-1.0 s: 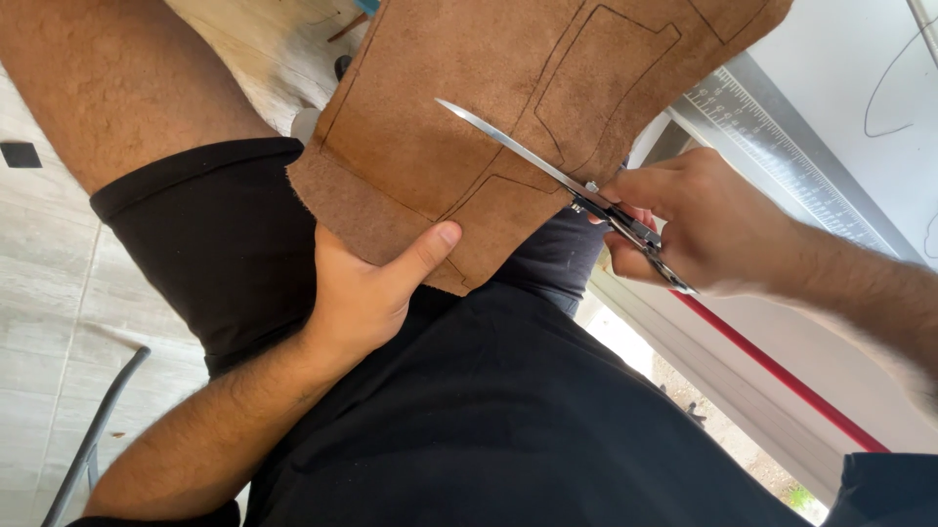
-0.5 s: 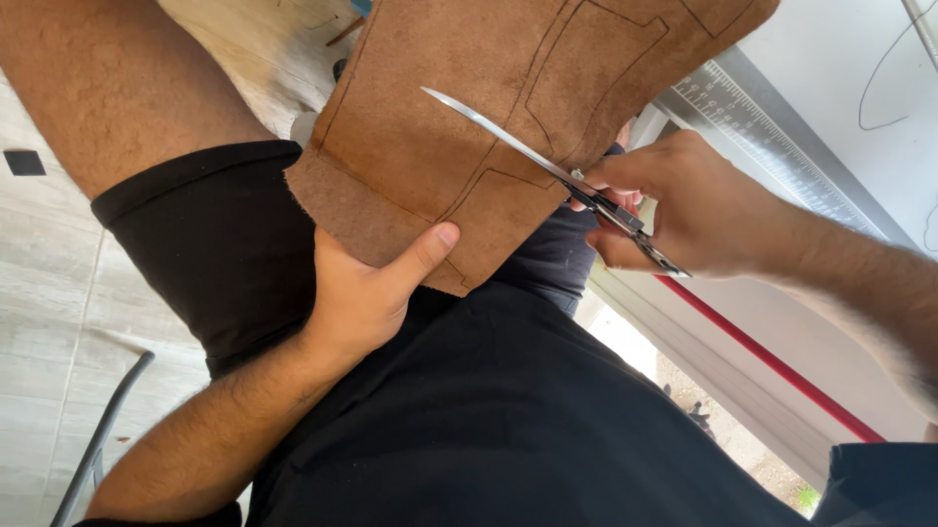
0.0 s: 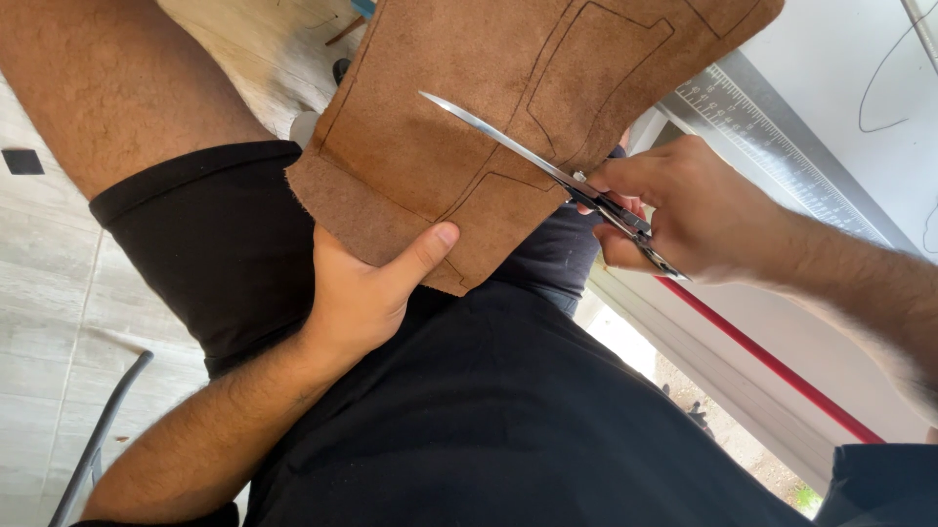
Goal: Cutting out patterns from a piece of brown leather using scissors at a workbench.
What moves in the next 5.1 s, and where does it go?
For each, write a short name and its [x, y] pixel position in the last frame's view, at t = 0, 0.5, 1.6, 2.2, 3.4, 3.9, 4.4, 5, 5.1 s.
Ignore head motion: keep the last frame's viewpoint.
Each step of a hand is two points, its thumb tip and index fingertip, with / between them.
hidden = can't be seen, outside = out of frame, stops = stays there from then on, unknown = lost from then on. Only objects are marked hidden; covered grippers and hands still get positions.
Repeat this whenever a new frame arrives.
brown leather piece with drawn patterns: [498, 110] [536, 92] [674, 82] [651, 120] [622, 165] [681, 191] [640, 185] [628, 190] [627, 191]
metal scissors: [572, 184] [647, 257] [638, 425] [615, 384] [596, 339] [586, 338] [593, 333] [588, 325] [586, 324]
left hand: [444, 230]/[389, 164] [489, 221]/[451, 167] [601, 305]/[609, 290] [610, 280]/[589, 270] [606, 286]/[587, 271] [621, 288]/[603, 238] [606, 304]/[634, 255] [598, 306]/[622, 252] [596, 304]/[620, 251]
right hand: [592, 240]/[586, 205] [642, 312]/[632, 294] [619, 465]/[613, 442] [596, 426]/[593, 406] [576, 374]/[576, 364] [569, 373]/[569, 363] [574, 370]/[573, 356] [570, 364]/[567, 352] [569, 363]/[566, 351]

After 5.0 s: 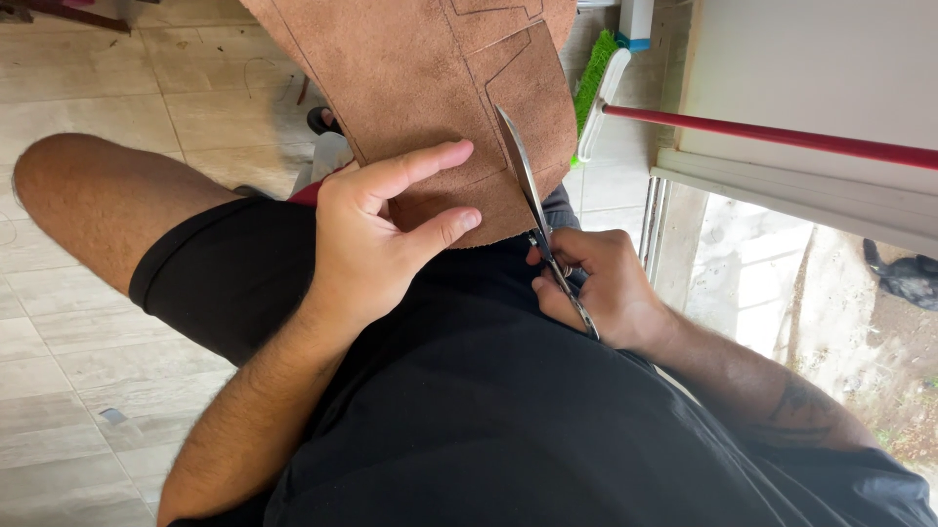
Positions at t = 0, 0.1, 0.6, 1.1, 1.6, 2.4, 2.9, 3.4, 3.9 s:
brown leather piece with drawn patterns: [425, 85] [426, 86] [425, 86] [430, 94] [431, 95] [431, 98] [433, 101] stops
metal scissors: [542, 231] [541, 231] [540, 230] [537, 220] [535, 221] [532, 209] [531, 209] [528, 191] [527, 190]
left hand: [482, 213]/[465, 148] [480, 212]/[464, 148] [481, 215]/[463, 146] [483, 221]/[468, 155] [481, 221]/[467, 157] [482, 230]/[468, 168] stops
right hand: [539, 278]/[534, 268] [539, 278]/[533, 267] [539, 278]/[531, 268] [531, 272]/[525, 256] [539, 274]/[529, 265] [529, 267]/[551, 269] [531, 269]/[540, 273] [529, 260]/[545, 261] [536, 262]/[530, 256]

